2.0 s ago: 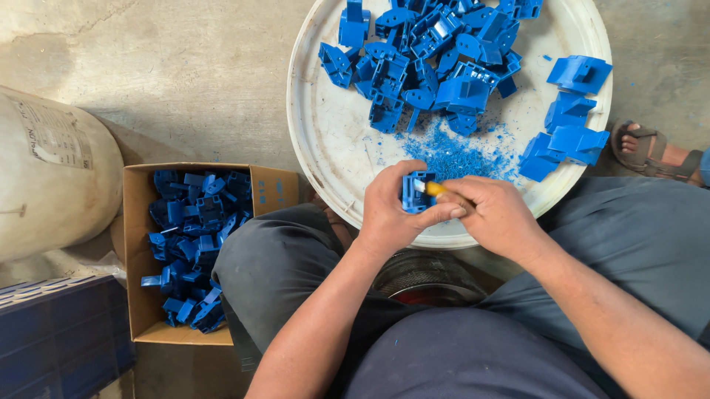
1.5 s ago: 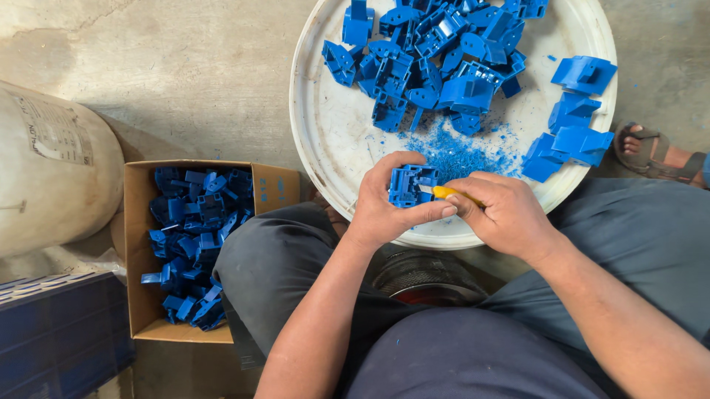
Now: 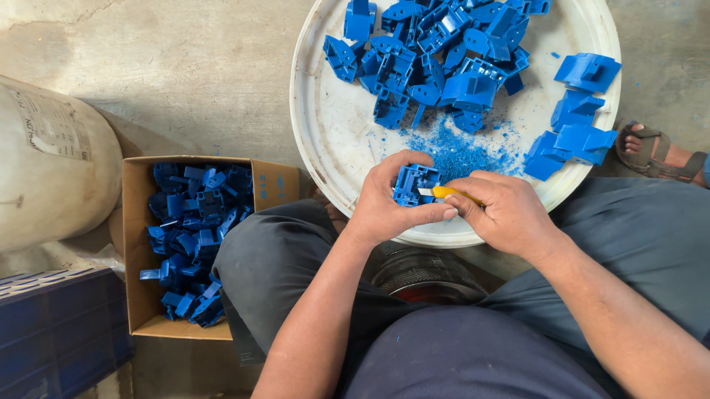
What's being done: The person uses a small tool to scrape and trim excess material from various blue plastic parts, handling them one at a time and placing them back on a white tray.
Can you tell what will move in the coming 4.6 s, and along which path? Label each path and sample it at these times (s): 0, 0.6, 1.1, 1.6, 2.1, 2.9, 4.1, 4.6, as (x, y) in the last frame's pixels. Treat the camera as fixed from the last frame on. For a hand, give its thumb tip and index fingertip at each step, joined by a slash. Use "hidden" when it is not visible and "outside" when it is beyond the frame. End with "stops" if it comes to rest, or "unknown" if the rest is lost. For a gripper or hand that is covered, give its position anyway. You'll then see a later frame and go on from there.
left hand: (451, 213)/(432, 170) (451, 213)/(431, 170) (453, 207)/(429, 169) (433, 198)/(427, 165) (433, 201)/(432, 169) (452, 205)/(429, 172) (455, 204)/(428, 179) (451, 195)/(424, 166)
right hand: (449, 201)/(445, 190) (447, 201)/(444, 190) (450, 201)/(443, 186) (450, 191)/(446, 186) (446, 192)/(448, 191) (449, 197)/(443, 174) (452, 202)/(443, 198) (445, 196)/(442, 186)

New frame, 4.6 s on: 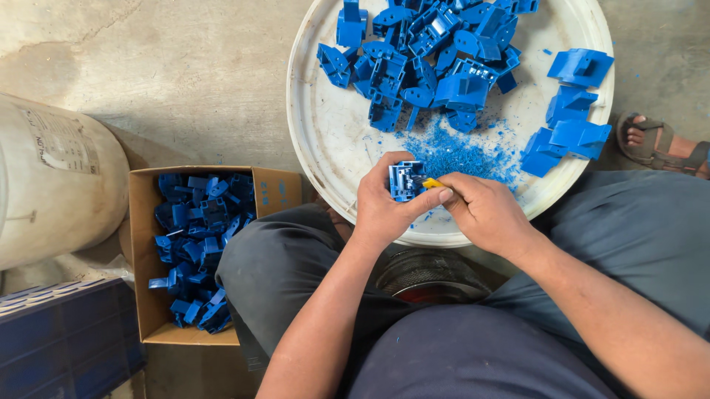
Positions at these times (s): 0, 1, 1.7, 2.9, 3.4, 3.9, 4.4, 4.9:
left hand: (445, 193)/(417, 165) (445, 202)/(419, 167) (444, 200)/(421, 169) (433, 211)/(420, 171) (434, 217)/(424, 175) (436, 208)/(420, 171) (435, 216)/(423, 177) (433, 215)/(420, 176)
right hand: (440, 194)/(437, 184) (446, 197)/(434, 174) (450, 197)/(434, 175) (439, 201)/(437, 184) (439, 206)/(436, 189) (436, 205)/(430, 186) (435, 210)/(431, 189) (435, 202)/(435, 192)

